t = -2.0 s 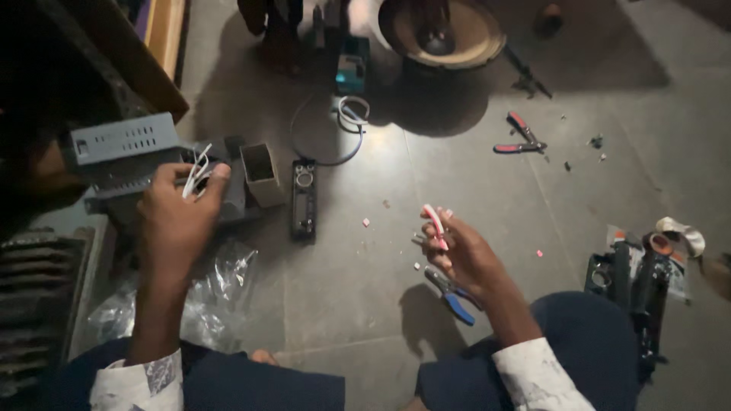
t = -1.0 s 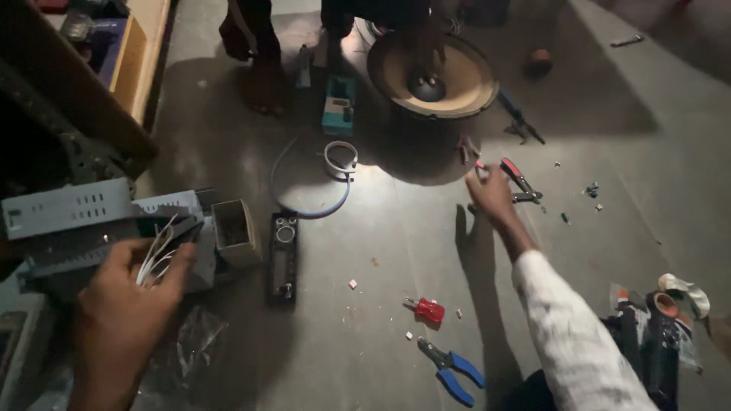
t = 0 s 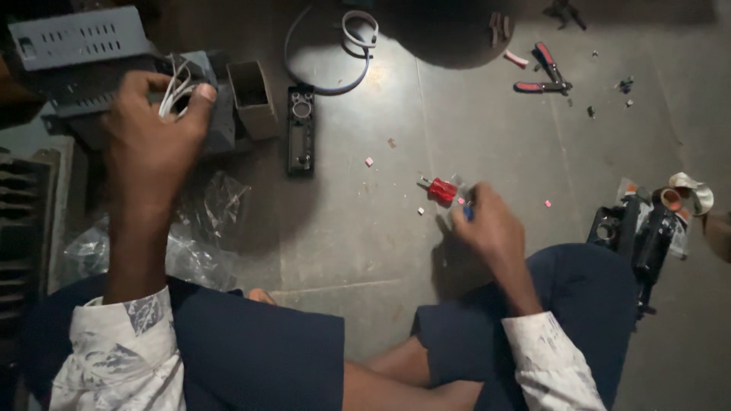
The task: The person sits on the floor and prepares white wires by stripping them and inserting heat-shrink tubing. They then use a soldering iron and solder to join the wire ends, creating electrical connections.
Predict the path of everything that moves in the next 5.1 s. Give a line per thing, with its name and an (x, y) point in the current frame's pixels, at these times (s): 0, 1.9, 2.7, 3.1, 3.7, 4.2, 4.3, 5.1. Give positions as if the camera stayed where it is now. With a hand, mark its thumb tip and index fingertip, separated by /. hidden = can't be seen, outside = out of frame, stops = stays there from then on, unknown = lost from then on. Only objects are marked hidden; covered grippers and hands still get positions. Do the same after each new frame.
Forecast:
blue-handled cutters: (466, 210) (453, 167) outside outside hidden hidden hidden hidden
stubby red screwdriver: (440, 190) hidden outside hidden hidden hidden hidden hidden
right hand: (451, 213)/(473, 198) (477, 169)/(493, 159) outside outside outside outside outside (510, 89)/outside

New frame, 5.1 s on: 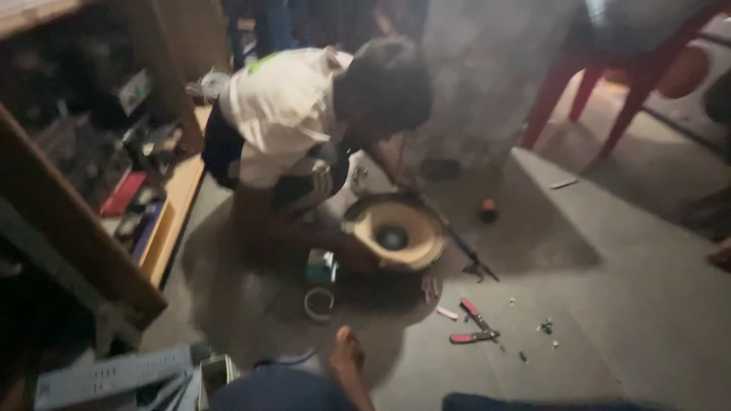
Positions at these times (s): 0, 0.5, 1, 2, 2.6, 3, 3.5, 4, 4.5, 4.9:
bundle of white wires: hidden hidden hidden (381, 191) (364, 225) (354, 246) (359, 246) (354, 249) (342, 254) (340, 259)
single pink and white sleeve: (448, 313) (448, 313) (448, 313) (448, 313) (448, 313) (442, 302) (437, 290) (433, 286) stops
left hand: (375, 304)/(382, 308) (300, 283)/(294, 284) (289, 338)/(278, 341) (393, 201)/(382, 192) (386, 227)/(380, 216) (365, 255)/(355, 246) (369, 253)/(358, 250) (361, 259)/(345, 253) (351, 273)/(338, 263) (349, 276)/(336, 266)
right hand: (326, 380)/(364, 306) (430, 356)/(466, 334) (541, 338)/(569, 340) (503, 292)/(519, 287) (464, 277)/(472, 267) (424, 318)/(425, 308) (440, 300)/(447, 298) (548, 268)/(554, 274) outside outside

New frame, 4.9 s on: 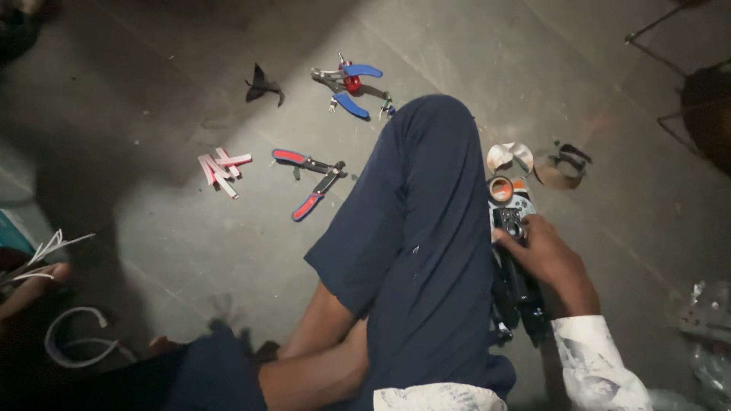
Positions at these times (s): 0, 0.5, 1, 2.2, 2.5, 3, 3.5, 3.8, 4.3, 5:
bundle of white wires: (34, 260) (34, 265) (50, 265) (51, 269) (53, 271) (57, 279) (50, 285) (40, 286) (41, 286) (53, 276)
blue-handled cutters: (346, 86) (346, 86) (346, 86) (346, 86) (346, 86) (326, 77) (324, 60) stops
red and black wire stripper: (312, 180) (312, 180) (312, 180) (312, 180) (312, 180) (312, 180) (312, 180) (295, 186) (279, 173) (237, 136)
roll of black tape: (500, 188) (501, 179) (363, 92) (238, 116) (212, 121) stops
small black soldering iron stand: (262, 86) (262, 86) (262, 86) (262, 86) (262, 86) (262, 86) (262, 86) (262, 86) (262, 86) (217, 53)
left hand: (84, 272)/(46, 267) (101, 272)/(61, 264) (77, 282)/(42, 284) (79, 292)/(39, 316) (91, 289)/(51, 293) (87, 294)/(56, 305) (72, 302)/(67, 295) (65, 301)/(55, 289) (62, 304)/(46, 314) (75, 281)/(55, 280)
right hand: (492, 231)/(522, 223) (488, 179)/(503, 161) (342, 87)/(350, 66) (227, 188)/(228, 155) (269, 172)/(284, 151) (338, 112)/(343, 86) (315, 117)/(332, 104) (314, 173)/(322, 147) (316, 151)/(310, 128) (203, 48)/(208, 39)

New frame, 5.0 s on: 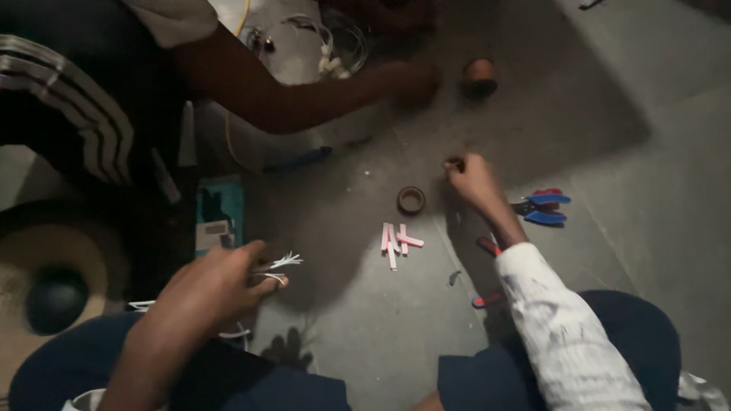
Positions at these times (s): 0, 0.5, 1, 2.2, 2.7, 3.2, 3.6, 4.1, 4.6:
bundle of white wires: (267, 269) (275, 267) (268, 262) (356, 219) (347, 230) (345, 229) (335, 233) stops
roll of black tape: (411, 201) (411, 201) (420, 200) (504, 185) stops
small black soldering iron stand: (455, 167) (469, 183) stops
left hand: (281, 283)/(261, 271) (278, 286)/(263, 266) (271, 289)/(260, 282) (349, 223)/(358, 242) (372, 237)/(359, 243) (379, 227)/(383, 230) (368, 213)/(371, 223) (372, 216)/(378, 222) (368, 219)/(375, 224)
right hand: (438, 155)/(441, 148) (449, 194)/(451, 182) (432, 216)/(430, 193) (411, 209)/(401, 197) (400, 219)/(401, 212) (395, 234)/(394, 228) (392, 234)/(383, 249) (387, 231)/(393, 226) (386, 238)/(394, 232)

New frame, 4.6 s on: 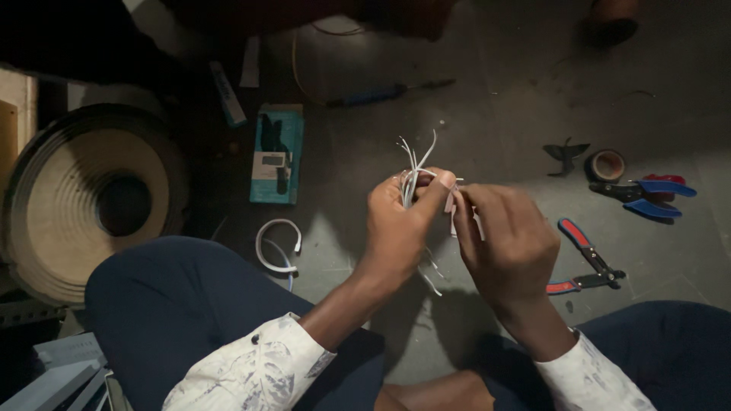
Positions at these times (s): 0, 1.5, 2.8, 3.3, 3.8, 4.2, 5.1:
bundle of white wires: (409, 190) (416, 191) (414, 193) (434, 212) (395, 196) (392, 192) (384, 177)
single white wire: hidden hidden hidden (469, 183) (548, 133) (528, 154) (490, 163)
left hand: (446, 178)/(450, 184) (452, 184)/(452, 195) (453, 190)/(457, 200) (473, 218)/(471, 226) (408, 202)/(398, 202) (417, 159)/(397, 113) (491, 160)/(490, 164)
right hand: (460, 201)/(471, 196) (466, 198)/(473, 185) (492, 182)/(483, 186) (490, 176)/(478, 174) (625, 131)/(606, 151) (536, 158)/(532, 162) (510, 189)/(525, 169)

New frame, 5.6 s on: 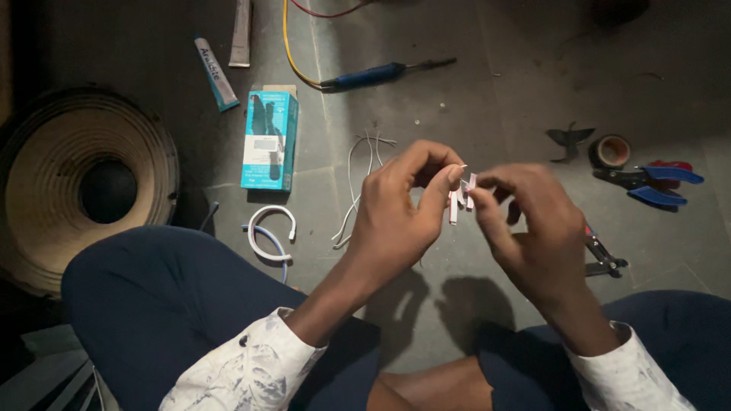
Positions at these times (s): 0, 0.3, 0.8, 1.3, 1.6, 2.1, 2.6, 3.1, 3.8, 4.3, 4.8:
single white wire: (459, 171) (472, 180) (480, 180) (485, 187) (484, 193) (463, 177) (471, 173) (479, 163) (501, 177) (497, 190) (504, 185)
round tin of soldering flux: hidden hidden (324, 130) (324, 130) (324, 130) (324, 130) (327, 122) (334, 124) (443, 149) (485, 149) (494, 160)
left hand: (458, 170)/(456, 168) (466, 176)/(464, 173) (472, 187)/(473, 175) (466, 191)/(470, 174) (471, 195)/(472, 182) (454, 168)/(454, 168) (334, 129)/(303, 104) (354, 141)/(318, 108) (452, 188)/(432, 95) (458, 203)/(487, 97) (441, 207)/(513, 118)
right hand: (483, 197)/(488, 189) (486, 191)/(483, 201) (485, 194)/(488, 175) (503, 187)/(503, 190) (496, 189)/(498, 189) (457, 202)/(445, 184) (476, 183)/(468, 168) (480, 172)/(473, 163) (505, 184)/(509, 172) (506, 204)/(502, 183) (522, 192)/(510, 183)

